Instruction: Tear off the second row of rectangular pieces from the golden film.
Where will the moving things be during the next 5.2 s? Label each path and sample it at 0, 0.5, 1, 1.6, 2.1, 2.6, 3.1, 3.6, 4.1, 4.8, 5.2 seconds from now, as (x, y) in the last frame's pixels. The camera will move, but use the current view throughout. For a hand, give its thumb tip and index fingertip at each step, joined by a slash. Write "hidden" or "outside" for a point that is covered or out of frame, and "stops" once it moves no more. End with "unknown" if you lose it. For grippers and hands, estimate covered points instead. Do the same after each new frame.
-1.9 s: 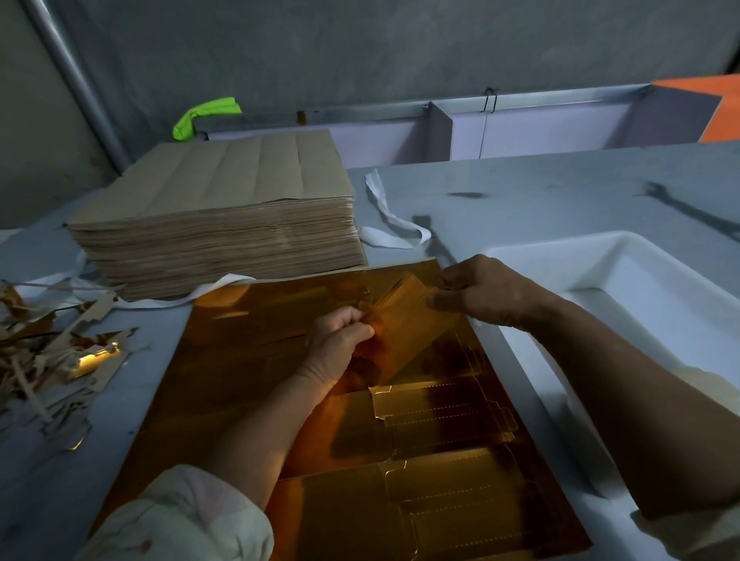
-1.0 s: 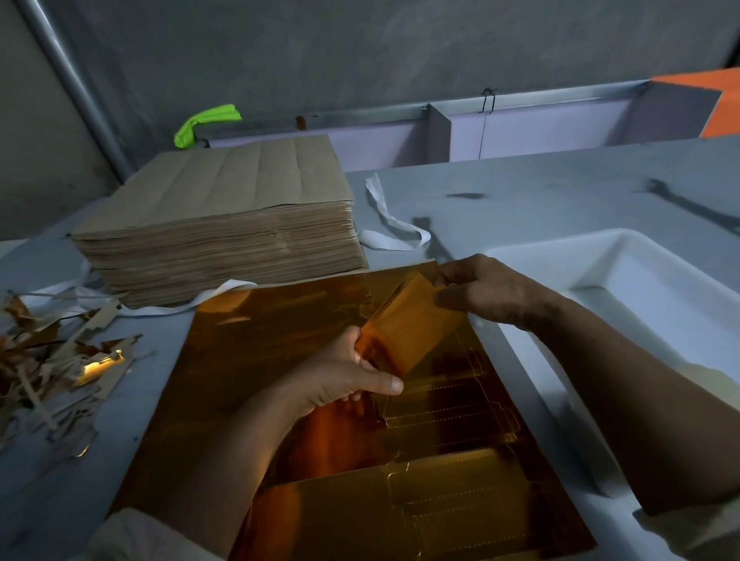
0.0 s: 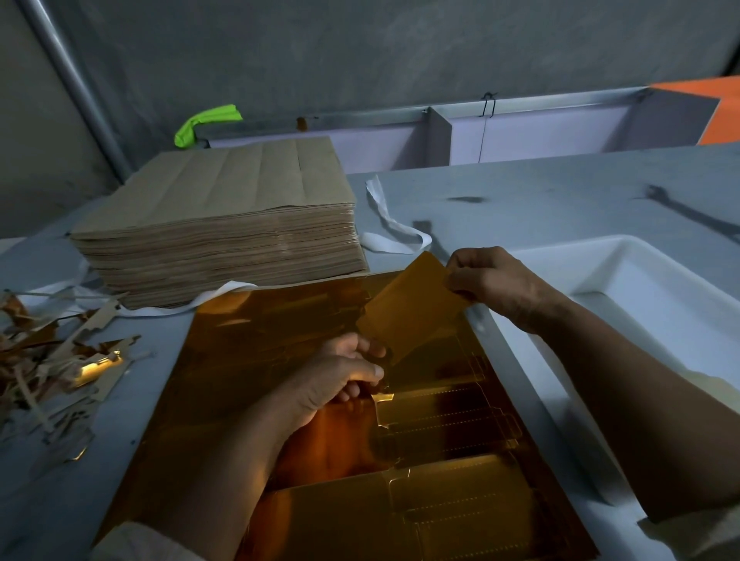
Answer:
golden rectangular die-cut piece: (412, 308) (397, 312) (375, 299) (300, 309) (297, 318) stops
large golden film sheet: (330, 430) (330, 430) (330, 430) (330, 430) (330, 430) (330, 430) (330, 430) (330, 430) (330, 430) (334, 414) (333, 417)
left hand: (381, 370)/(383, 353) (369, 344)/(371, 347) (339, 325)/(346, 326) (262, 315)/(271, 321) (258, 330)/(259, 336) (291, 323)/(261, 306) (369, 364)/(405, 354) (370, 369)/(391, 371) (383, 370)/(396, 370) (368, 356)/(379, 362) (369, 360)/(379, 365)
right hand: (450, 281)/(454, 289) (430, 287)/(433, 297) (426, 289)/(433, 299) (426, 288)/(433, 299) (427, 290)/(434, 300) (425, 293)/(435, 304) (423, 331)/(415, 334) (424, 344)/(410, 347) (422, 356)/(416, 361) (426, 369)/(413, 371) (426, 385)/(426, 379)

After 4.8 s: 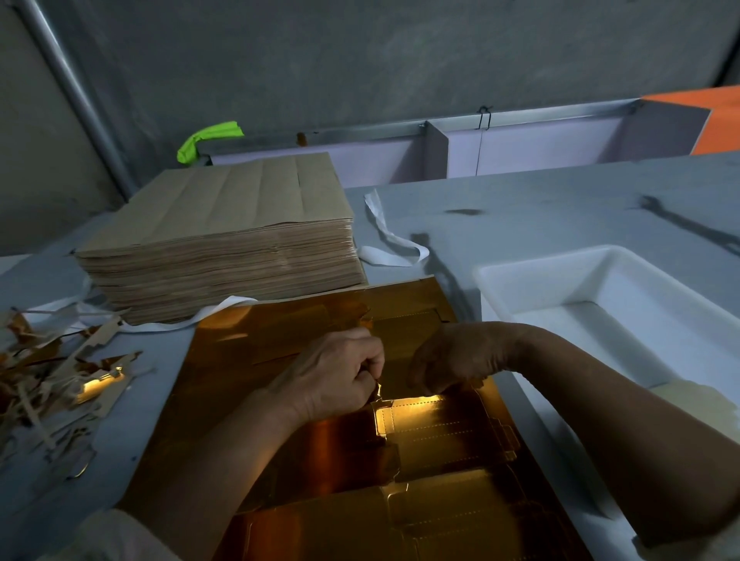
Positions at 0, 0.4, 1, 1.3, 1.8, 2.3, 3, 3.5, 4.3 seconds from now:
left hand: (366, 370)/(377, 376) (367, 374)/(376, 379) (359, 376)/(376, 366) (366, 395)/(378, 379) (372, 399)/(391, 364) (378, 401)/(398, 389) (373, 395)/(389, 394) (364, 391)/(374, 357) (406, 488)/(401, 439)
right hand: (423, 382)/(411, 384) (423, 398)/(423, 392) (419, 393)/(426, 388) (419, 396)/(431, 390) (426, 392)/(435, 388) (430, 391)/(434, 387) (432, 391)/(437, 383) (434, 387)/(436, 385) (431, 390)/(431, 388)

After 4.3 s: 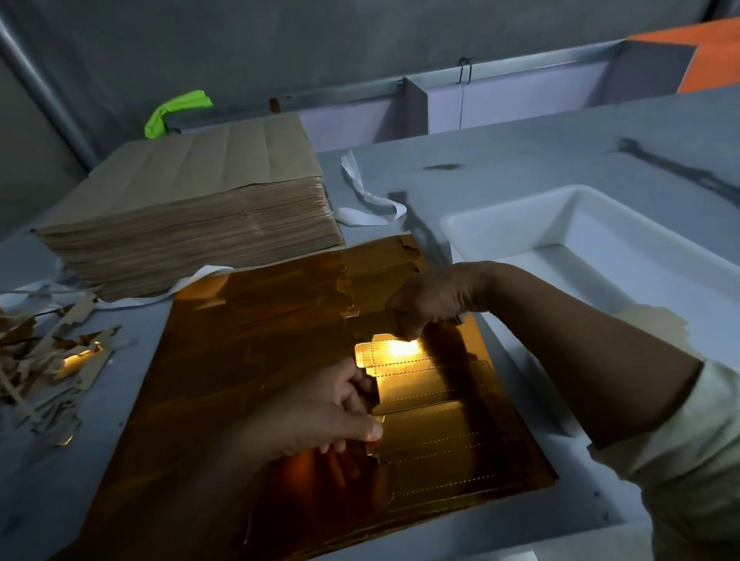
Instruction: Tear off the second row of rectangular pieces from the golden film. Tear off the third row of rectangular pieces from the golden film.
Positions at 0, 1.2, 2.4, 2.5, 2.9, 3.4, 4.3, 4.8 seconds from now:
golden rectangular die-cut piece: (419, 372) (395, 343) (376, 334) (373, 333) (360, 328) (339, 330) (306, 286) (269, 281)
golden rectangular die-cut piece: (439, 450) (455, 435) (441, 413) (439, 411) (430, 403) (438, 409) stops
large golden film sheet: (305, 382) (316, 371) (310, 368) (309, 367) (308, 369) (311, 368) (321, 367) (317, 361)
left hand: (383, 426)/(378, 384) (356, 364)/(342, 372) (344, 357)/(324, 371) (341, 356)/(322, 371) (326, 351)/(306, 368) (301, 360)/(280, 364) (294, 310)/(287, 304) (250, 297)/(246, 294)
right hand: (405, 337)/(405, 335) (375, 242)/(376, 251) (417, 283)/(396, 272) (417, 279)/(398, 272) (416, 279)/(405, 274) (416, 276)/(407, 274) (417, 281)/(409, 281) (415, 284)/(409, 283)

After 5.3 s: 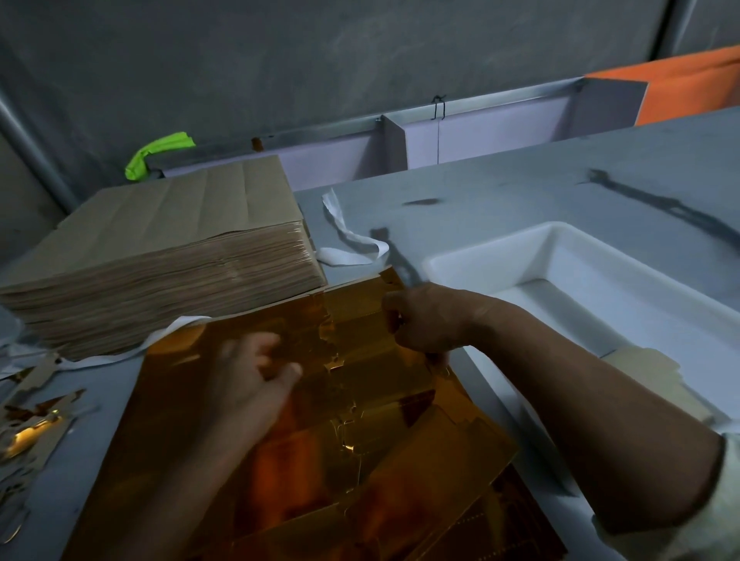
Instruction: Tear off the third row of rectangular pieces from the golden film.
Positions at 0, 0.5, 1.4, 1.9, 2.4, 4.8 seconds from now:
golden rectangular die-cut piece: (428, 480) (436, 452) (393, 468) (382, 467) (405, 451) (347, 323)
left hand: (296, 366)/(280, 336) (430, 405)/(436, 422) (391, 401)/(402, 416) (376, 392)/(391, 406) (395, 390)/(402, 387) outside/(352, 482)
right hand: (398, 329)/(391, 329) (401, 319)/(386, 319) (397, 275)/(391, 275) (391, 307)/(384, 303) (342, 359)/(369, 379) (378, 307)/(384, 307)

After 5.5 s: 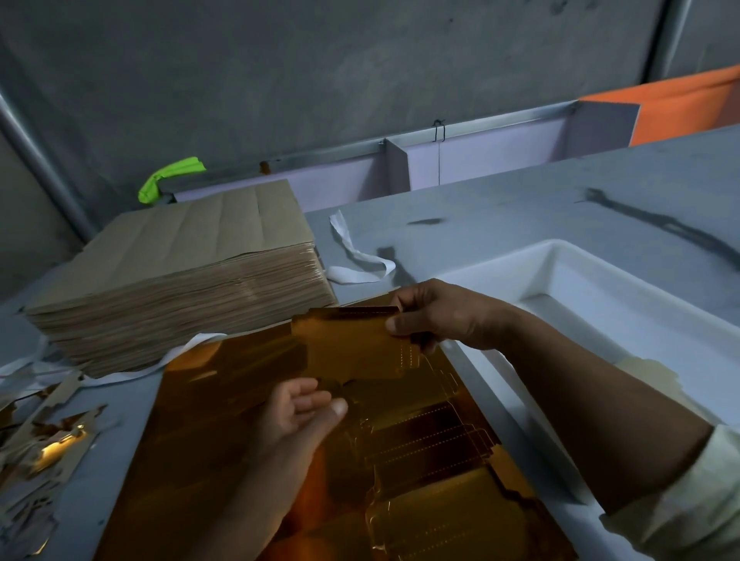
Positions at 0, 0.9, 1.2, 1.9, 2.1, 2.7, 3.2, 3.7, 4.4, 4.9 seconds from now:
golden rectangular die-cut piece: (353, 341) (337, 320) (339, 322) (330, 326) (271, 317) (263, 363) (272, 365) (272, 365) (272, 361) (267, 359)
left hand: (346, 402)/(326, 375) (313, 349)/(310, 336) (316, 353)/(310, 339) (308, 361)/(305, 350) (256, 353)/(251, 342) (244, 380)/(234, 372) (287, 391)/(236, 352) (296, 389)/(253, 353) (295, 371)/(248, 352) (275, 365)/(250, 354)
right hand: (385, 322)/(391, 326) (395, 332)/(384, 315) (404, 335)/(384, 315) (401, 332)/(385, 316) (398, 330)/(380, 309) (391, 329)/(376, 309) (387, 329)/(375, 310) stops

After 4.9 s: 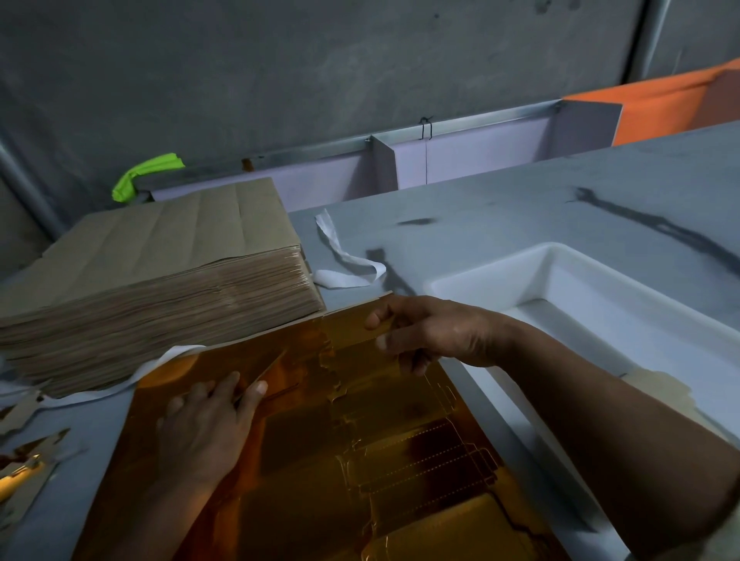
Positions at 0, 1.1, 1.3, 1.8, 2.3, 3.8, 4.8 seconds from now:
golden rectangular die-cut piece: (249, 375) (255, 355) (282, 338) (381, 309) (377, 341) (398, 338) (329, 341)
left hand: (258, 382)/(230, 368) (235, 375)/(235, 356) (267, 357)/(267, 339) (379, 361)/(368, 312) (351, 390)/(327, 327) (388, 366)/(375, 328) (329, 365)/(300, 337)
right hand: (375, 341)/(366, 325) (374, 341)/(367, 335) (367, 340)/(369, 342) (372, 319)/(378, 332) (384, 350)/(397, 343) (396, 252)/(404, 274) (413, 252)/(404, 275)

